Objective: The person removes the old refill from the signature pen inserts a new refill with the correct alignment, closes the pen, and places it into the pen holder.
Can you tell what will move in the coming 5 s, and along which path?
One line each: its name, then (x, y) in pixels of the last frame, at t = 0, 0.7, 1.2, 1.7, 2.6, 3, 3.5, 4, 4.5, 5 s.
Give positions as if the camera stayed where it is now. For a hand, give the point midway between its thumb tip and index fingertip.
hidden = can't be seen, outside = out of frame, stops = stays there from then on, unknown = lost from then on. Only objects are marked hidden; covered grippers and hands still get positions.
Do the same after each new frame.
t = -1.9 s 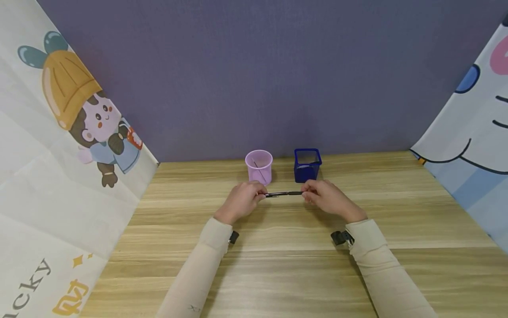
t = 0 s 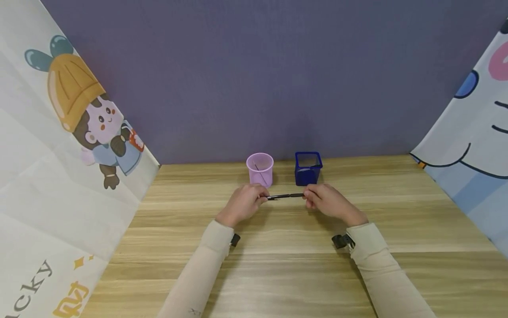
black signature pen: (286, 196) (286, 195) (284, 200) (284, 199) (284, 199) (287, 193) (285, 193) (285, 193) (286, 192) (289, 186)
right hand: (308, 197) (304, 196) (303, 201) (304, 200) (305, 201) (307, 195) (304, 193) (306, 194) (306, 193) (308, 186)

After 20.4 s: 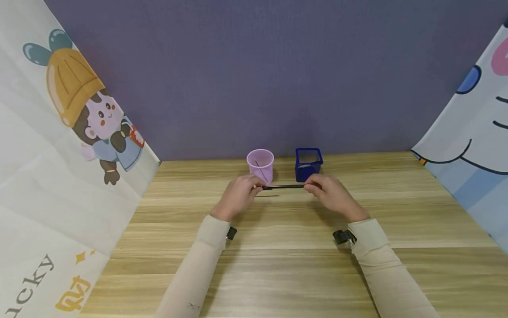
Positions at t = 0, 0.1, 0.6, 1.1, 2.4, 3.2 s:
black signature pen: (285, 186) (285, 186) (289, 182) (296, 174) (321, 165) (311, 166)
left hand: (266, 188) (265, 188) (259, 183) (254, 181) (249, 182) unknown
right hand: (307, 189) (308, 189) (313, 186) (319, 178) (344, 166) unknown

